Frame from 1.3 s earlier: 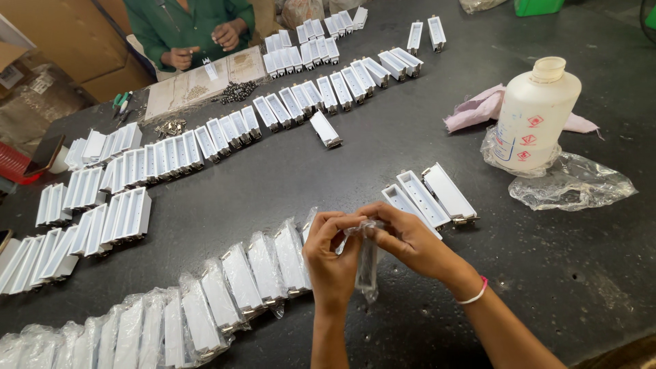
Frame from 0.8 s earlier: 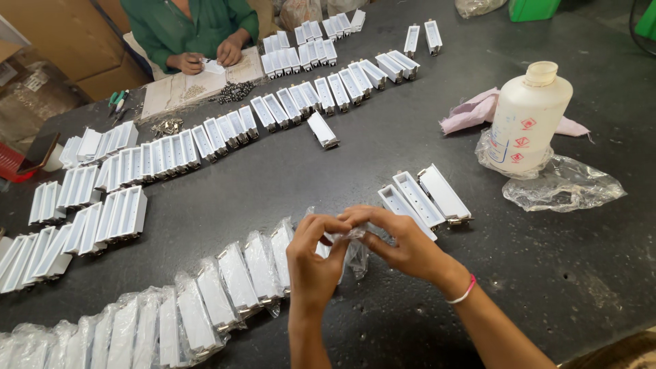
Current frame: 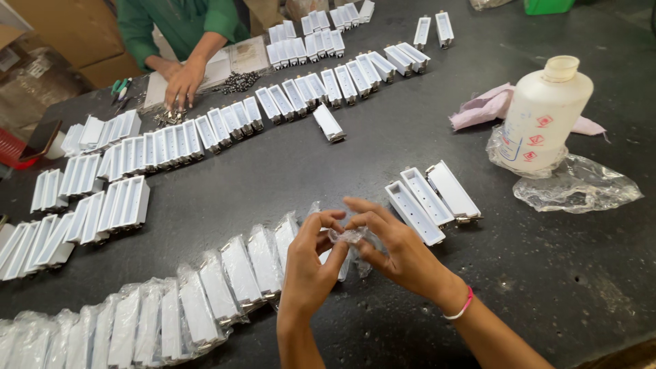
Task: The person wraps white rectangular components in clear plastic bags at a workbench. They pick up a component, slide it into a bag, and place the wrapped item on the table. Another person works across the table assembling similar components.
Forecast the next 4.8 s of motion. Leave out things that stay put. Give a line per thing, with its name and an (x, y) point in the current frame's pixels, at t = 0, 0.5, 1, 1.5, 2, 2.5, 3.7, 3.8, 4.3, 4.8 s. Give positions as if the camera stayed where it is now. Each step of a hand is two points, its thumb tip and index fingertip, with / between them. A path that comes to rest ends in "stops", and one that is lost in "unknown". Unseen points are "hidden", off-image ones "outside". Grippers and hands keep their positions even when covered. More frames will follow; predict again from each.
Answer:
white rectangular component in clear wrap: (355, 249) (348, 254) (350, 253) (356, 248) (354, 250) (353, 247) (363, 227) (356, 229) (334, 233) (339, 239)
left hand: (346, 238)/(341, 233) (341, 256)/(339, 245) (341, 253)/(340, 243) (354, 255)/(357, 242) (349, 245)/(351, 227) (350, 240)/(343, 233) (306, 217)/(308, 208) (306, 219)/(307, 210) (303, 222)/(303, 213) (306, 212)/(307, 204)
right hand: (354, 245)/(349, 231) (352, 254)/(349, 238) (352, 248)/(350, 237) (357, 243)/(355, 224) (359, 248)/(356, 236) (365, 246)/(361, 236) (384, 214)/(378, 205) (372, 220)/(369, 205) (341, 232)/(337, 216) (512, 177)/(535, 154)

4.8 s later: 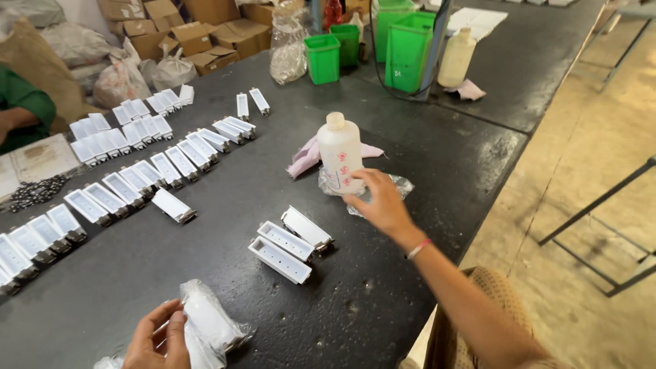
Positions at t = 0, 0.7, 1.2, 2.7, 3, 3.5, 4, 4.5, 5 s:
empty clear plastic bag: (390, 192) (331, 199) (202, 265) (197, 304) (192, 307) (228, 305) (193, 297) (209, 291) (191, 292)
left hand: (176, 310)/(175, 301) (222, 280)/(208, 271) (165, 301)/(184, 292) (130, 326)/(141, 326) (125, 331)/(136, 326) (165, 309)/(181, 307) (132, 330)/(151, 323) (142, 322)/(155, 317) (132, 328)/(149, 318)
right hand: (349, 200)/(356, 178) (361, 198)/(356, 199) (254, 249)/(252, 246) (248, 309)/(252, 300) (251, 265)/(249, 256) (269, 245)/(258, 245) (255, 254)/(246, 258) (256, 255)/(260, 257) (254, 289)/(245, 278)

